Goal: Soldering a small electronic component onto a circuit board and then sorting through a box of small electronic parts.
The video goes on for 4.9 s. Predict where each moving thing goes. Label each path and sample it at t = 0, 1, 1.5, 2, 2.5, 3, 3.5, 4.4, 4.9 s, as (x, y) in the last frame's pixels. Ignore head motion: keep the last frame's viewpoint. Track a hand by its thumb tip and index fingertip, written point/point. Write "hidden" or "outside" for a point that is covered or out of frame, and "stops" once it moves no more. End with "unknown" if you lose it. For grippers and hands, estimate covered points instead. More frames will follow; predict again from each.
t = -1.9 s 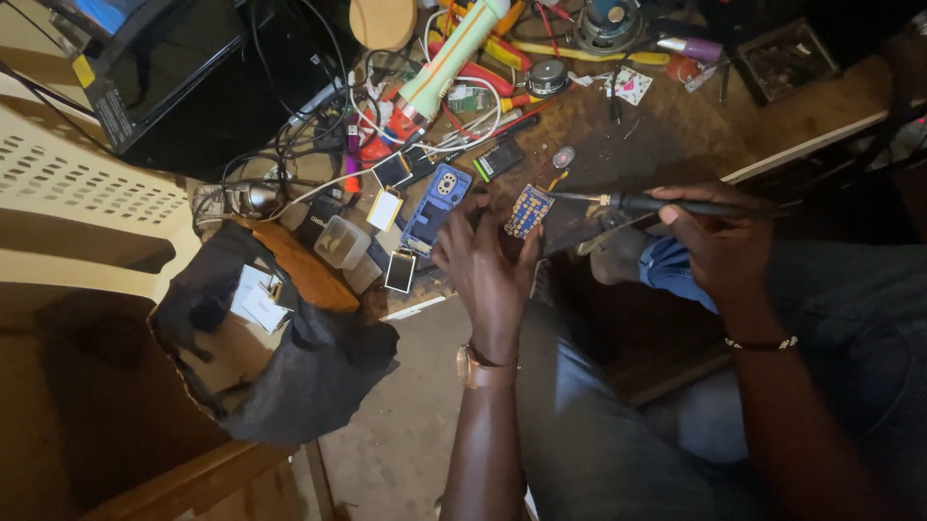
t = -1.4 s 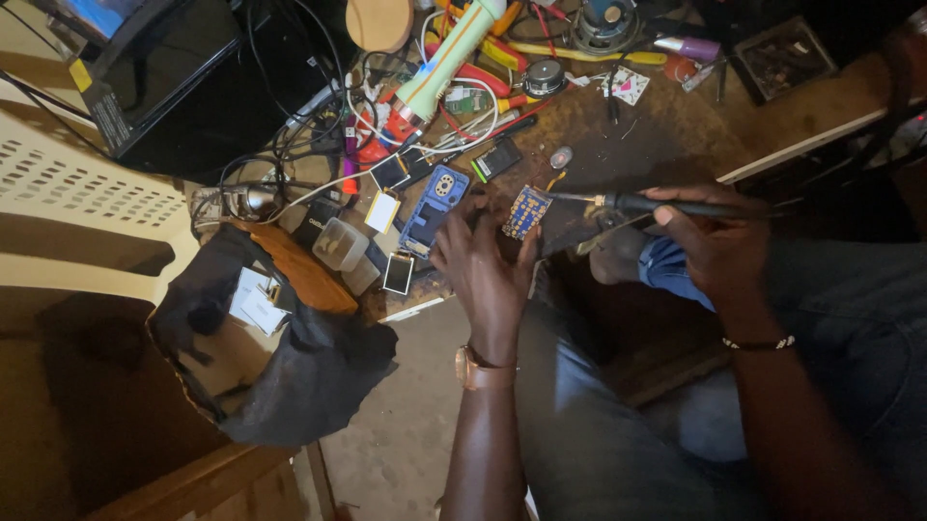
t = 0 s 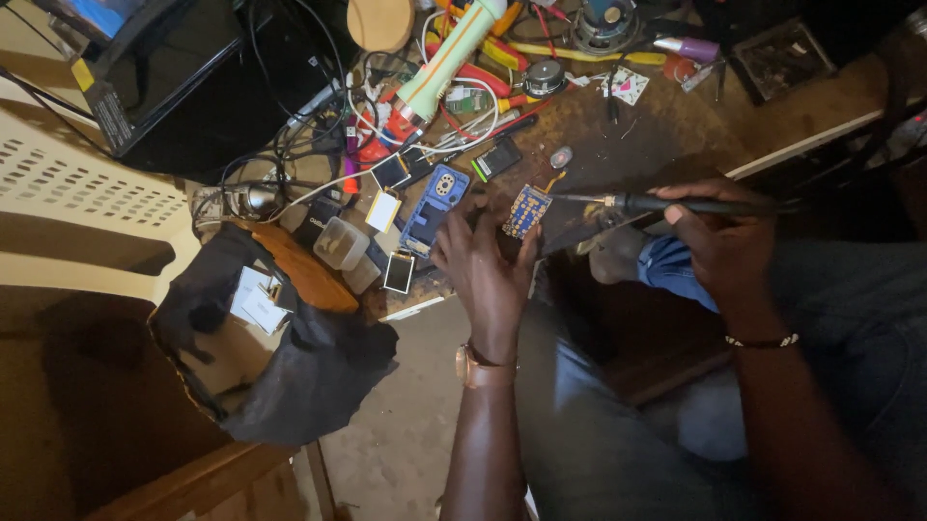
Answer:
soldering iron with black handle: (660, 204) (659, 205) (659, 205) (661, 206) (670, 183) (687, 181) (685, 180) (687, 182) (662, 207)
small white-framed LCD screen: (398, 274) (398, 274) (398, 274) (398, 274) (398, 274) (400, 273) (393, 268) (531, 242) (535, 237)
left hand: (539, 225)/(508, 208) (538, 225)/(508, 209) (539, 226)/(505, 212) (537, 224)/(503, 212) (540, 228)/(486, 189) (413, 265)/(391, 251) (406, 267)/(383, 256) (526, 235)/(532, 233) (548, 243)/(528, 215)
right hand: (666, 209)/(662, 198) (666, 208)/(663, 200) (667, 211)/(664, 200) (668, 210)/(664, 201) (710, 199)/(706, 186) (721, 197)/(723, 183) (717, 195)/(724, 181) (721, 191)/(726, 178) (688, 212)/(689, 202)

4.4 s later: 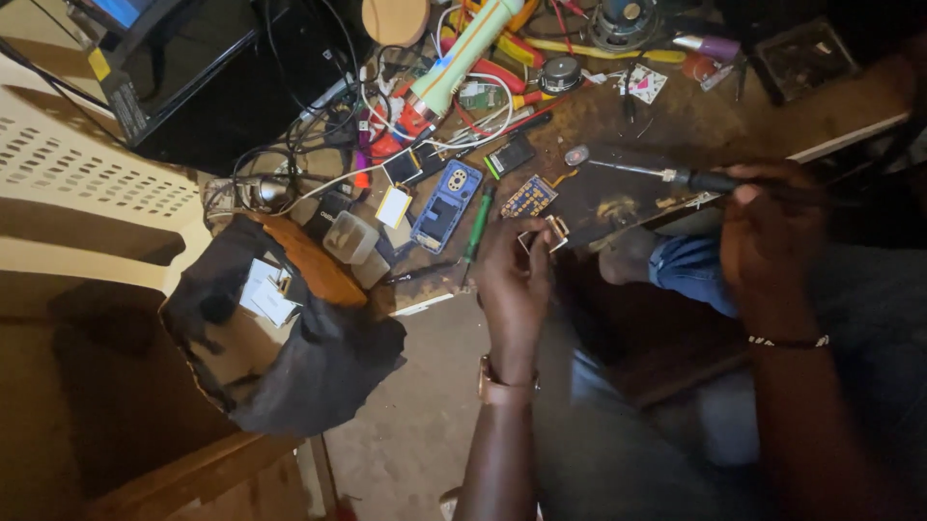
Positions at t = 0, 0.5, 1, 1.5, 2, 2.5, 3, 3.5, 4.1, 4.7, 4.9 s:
soldering iron with black handle: (701, 179) (675, 205) (672, 215) (672, 216) (671, 215) (668, 215) (668, 215) (667, 215) (667, 215) (670, 212) (726, 168)
left hand: (536, 230)/(542, 228) (558, 239)/(539, 211) stops
right hand: (736, 190)/(741, 176) (702, 211)/(703, 200) (698, 215)/(699, 206) (697, 218)/(695, 208) (694, 216)/(693, 208) (692, 213)/(690, 208) (688, 215)/(687, 208) (688, 212)/(684, 206) (688, 217)/(686, 207) (697, 211)/(696, 203) (763, 177)/(766, 167)

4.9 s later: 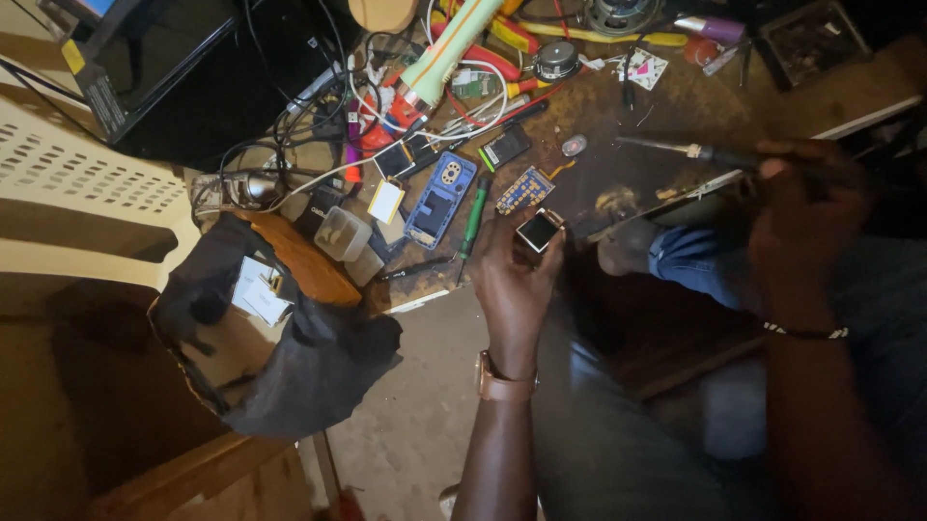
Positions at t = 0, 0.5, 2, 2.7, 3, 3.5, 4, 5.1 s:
soldering iron with black handle: (727, 158) (726, 163) (666, 202) (663, 204) (662, 203) (662, 205) (665, 204) (671, 203)
right hand: (765, 166)/(769, 156) (763, 172)/(771, 164) (691, 203)/(691, 194) (688, 202)/(688, 193) (689, 204)/(686, 192) (686, 203)/(685, 194) (692, 201)/(687, 192) (697, 203)/(698, 194)

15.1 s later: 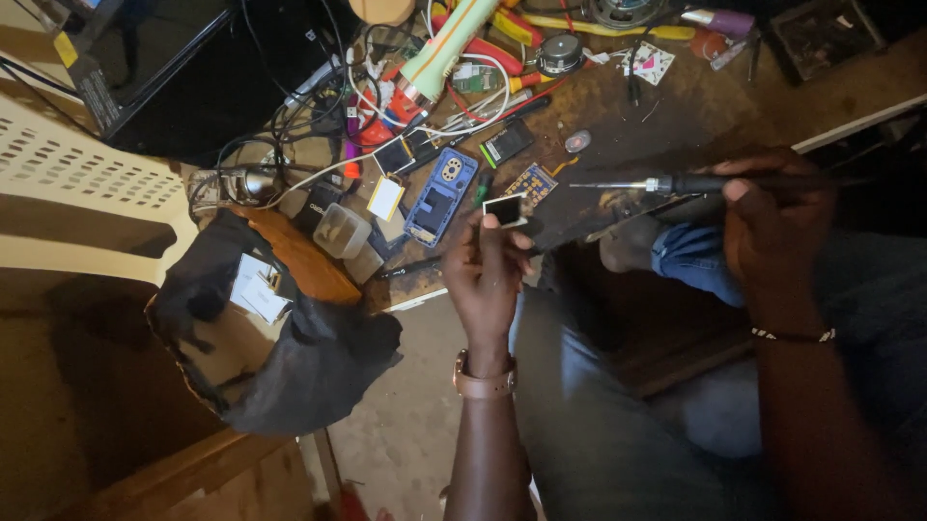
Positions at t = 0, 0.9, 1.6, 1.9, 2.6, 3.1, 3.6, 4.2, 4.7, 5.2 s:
soldering iron with black handle: (690, 184) (716, 164) (789, 142) outside hidden hidden hidden hidden hidden hidden
small white-framed LCD screen: (504, 211) (549, 235) (536, 223) (489, 225) (464, 219) (486, 226) (540, 240) (579, 288) (586, 292) (589, 294)
left hand: (489, 220)/(505, 220) (567, 253)/(542, 213) (558, 246)/(527, 206) (507, 234)/(479, 208) (374, 247)/(392, 218) (449, 225)/(479, 200) (507, 237)/(538, 202) (547, 284)/(581, 272) (554, 291)/(580, 282) (558, 303)/(583, 282)
right hand: (727, 185)/(730, 177) (769, 169)/(772, 161) (826, 161)/(865, 137) outside (456, 225)/(476, 180) (494, 382)/(497, 356) (591, 237)/(589, 228) (596, 263)/(582, 257) (602, 269)/(584, 261) (608, 269)/(582, 263)

